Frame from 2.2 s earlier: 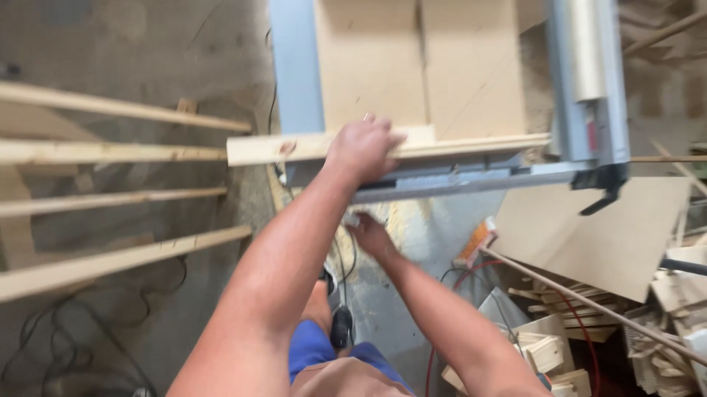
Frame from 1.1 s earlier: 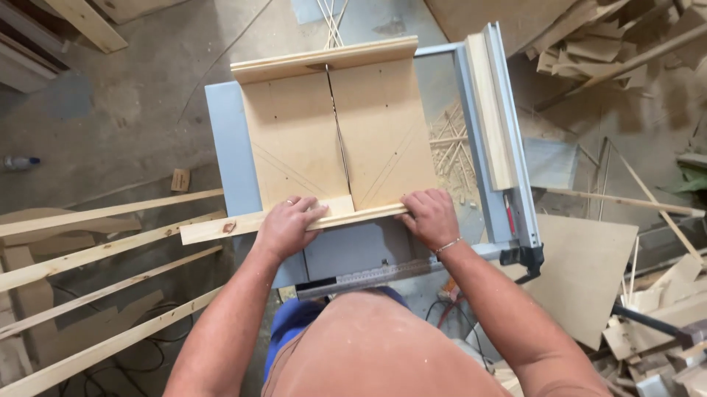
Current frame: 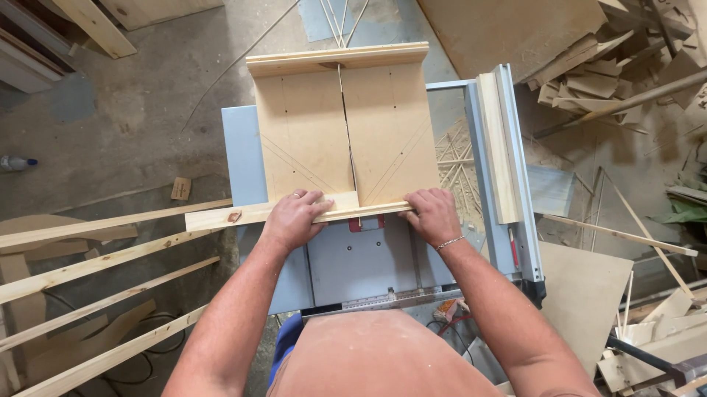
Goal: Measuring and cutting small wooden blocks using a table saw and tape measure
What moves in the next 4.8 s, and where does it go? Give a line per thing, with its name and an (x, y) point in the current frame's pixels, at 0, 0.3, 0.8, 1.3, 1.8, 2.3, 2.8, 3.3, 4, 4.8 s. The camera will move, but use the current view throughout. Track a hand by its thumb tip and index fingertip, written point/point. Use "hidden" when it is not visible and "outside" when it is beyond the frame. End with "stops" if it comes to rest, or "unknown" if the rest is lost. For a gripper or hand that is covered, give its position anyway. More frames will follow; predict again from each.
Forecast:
plywood crosscut sled: (346, 132) (345, 121) (343, 109) (353, 182) stops
short pine board with dark knot: (272, 212) (270, 201) (267, 192) (280, 275) (282, 271) (281, 268) (272, 257) (338, 297) (334, 287) (334, 287)
short plain pine board: (498, 149) (498, 149) (498, 149) (498, 149) (498, 145) (495, 138) (489, 135) (411, 146) (307, 261) (279, 264)
left hand: (324, 226)/(330, 207) (323, 214)/(329, 196) (324, 205)/(329, 187) (338, 286)/(337, 256) (297, 270)/(290, 259) (265, 276)/(264, 259) (253, 282)/(247, 260) (323, 314)/(326, 295) (334, 289)/(334, 259) (330, 277)/(341, 253)

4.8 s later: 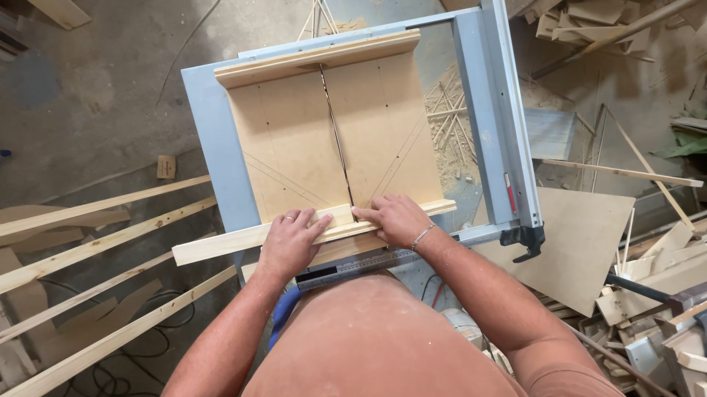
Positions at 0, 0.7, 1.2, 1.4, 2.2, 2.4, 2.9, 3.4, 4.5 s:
plywood crosscut sled: (334, 135) (328, 115) (330, 118) (330, 118) (330, 118) (327, 114) (327, 103) (327, 103) (316, 54)
short plain pine board: (265, 235) (257, 216) (260, 216) (261, 215) (259, 215) (258, 211) (258, 203) (256, 203) (244, 149)
left hand: (320, 244)/(329, 218) (302, 218)/(297, 194) (262, 206)/(261, 204) (263, 205)/(258, 203) (320, 222)/(319, 196) (319, 219)/(320, 194) (317, 210)/(318, 184) (319, 208)/(318, 186) (308, 159)/(307, 135)
right hand: (372, 231)/(356, 212) (357, 212)/(350, 202) (358, 213)/(351, 201) (360, 212)/(355, 203) (369, 210)/(361, 199) (397, 200)/(389, 187) (369, 201)/(369, 187) (368, 199)/(357, 187) (387, 137)/(402, 125)

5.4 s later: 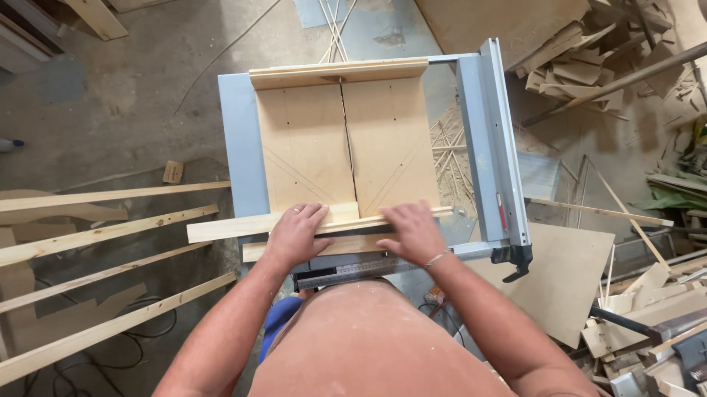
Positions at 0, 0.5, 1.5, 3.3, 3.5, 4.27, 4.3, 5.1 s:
short plain pine board: (273, 223) (279, 224) (321, 248) (305, 250) stops
long pine strip: (99, 196) (99, 196) (99, 196) outside outside (187, 250) (186, 250) (181, 247)
left hand: (329, 242)/(327, 208) (252, 219)/(234, 216) (264, 263)/(241, 239) outside outside (38, 321)/(34, 322) (38, 318)/(33, 323) (87, 290)/(28, 284)
right hand: (378, 239)/(385, 212) (359, 231)/(363, 221) (397, 255)/(405, 243) unknown

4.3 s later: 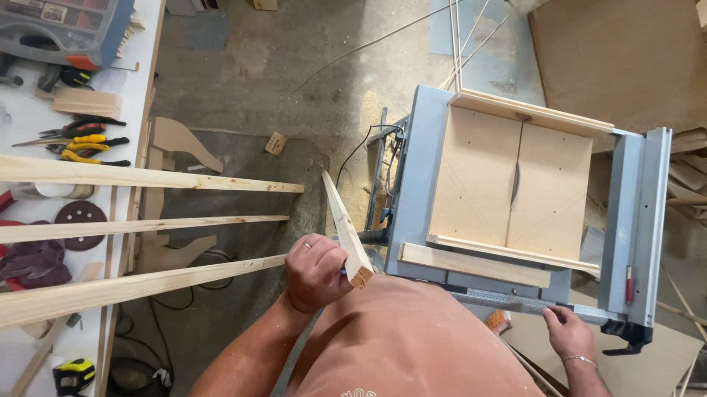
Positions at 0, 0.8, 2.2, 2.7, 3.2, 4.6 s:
long pine strip: (344, 226) (370, 236) hidden (290, 241) (407, 202) (361, 198)
left hand: (362, 260)/(343, 261) (365, 245)/(338, 226) unknown
right hand: (547, 310)/(547, 313) (550, 328)/(548, 329) (421, 255)/(415, 229) (437, 231)/(447, 215) (458, 267)/(470, 265) (540, 249)/(549, 246)

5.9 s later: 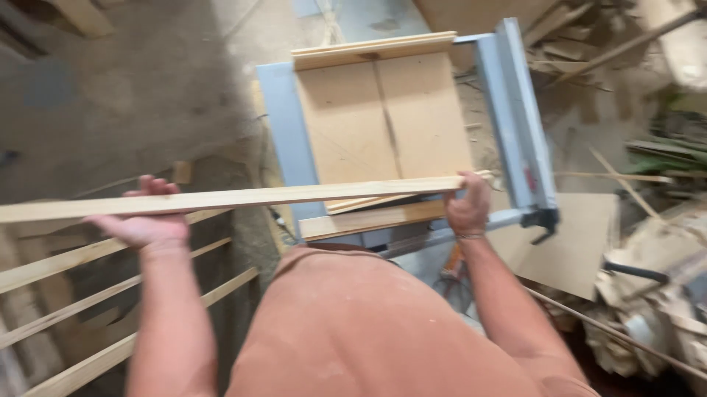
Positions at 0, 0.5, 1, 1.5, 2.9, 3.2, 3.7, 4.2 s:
long pine strip: (188, 202) (230, 194) (333, 164) (383, 194) (136, 380) (140, 378) (178, 351) (178, 351)
left hand: (92, 223)/(138, 191) (110, 212)/(159, 180) (291, 165)/(312, 164) (265, 244)/(291, 257) outside (162, 382)/(166, 388) (354, 250)/(352, 244) (349, 238)/(348, 230)
right hand: (452, 183)/(461, 184) (455, 197)/(471, 188) unknown

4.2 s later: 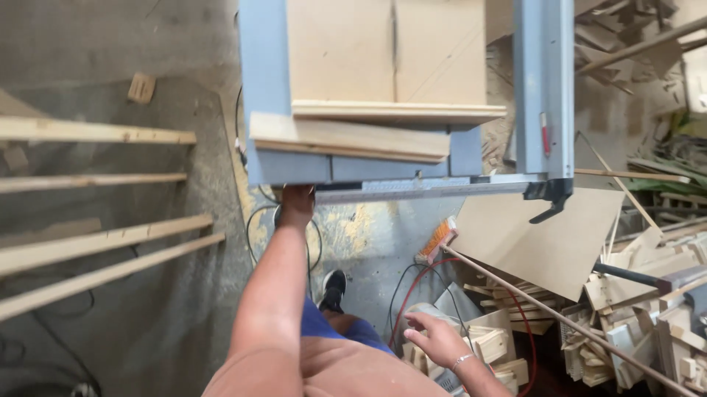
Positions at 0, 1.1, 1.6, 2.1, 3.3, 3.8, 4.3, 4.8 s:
plywood crosscut sled: (392, 44) (386, 39) (393, 40) (391, 34) (427, 61) (428, 66) (427, 58) (474, 27)
short plain pine board: (349, 136) (356, 143) (359, 146) (362, 148) (401, 185) (406, 188) (398, 184) (430, 150)
blue table saw: (409, 83) (408, 81) (409, 82) (409, 78) (426, 103) (446, 100) (444, 95) (487, 68)
left hand: (309, 195)/(311, 186) (241, 134)/(245, 158) unknown
right hand: (408, 329)/(407, 315) (482, 150)/(468, 139) (456, 140)/(452, 138) (467, 124)/(463, 131) (538, 110)/(519, 113) (515, 24)/(491, 55) (532, 10)/(506, 51) outside/(547, 45)

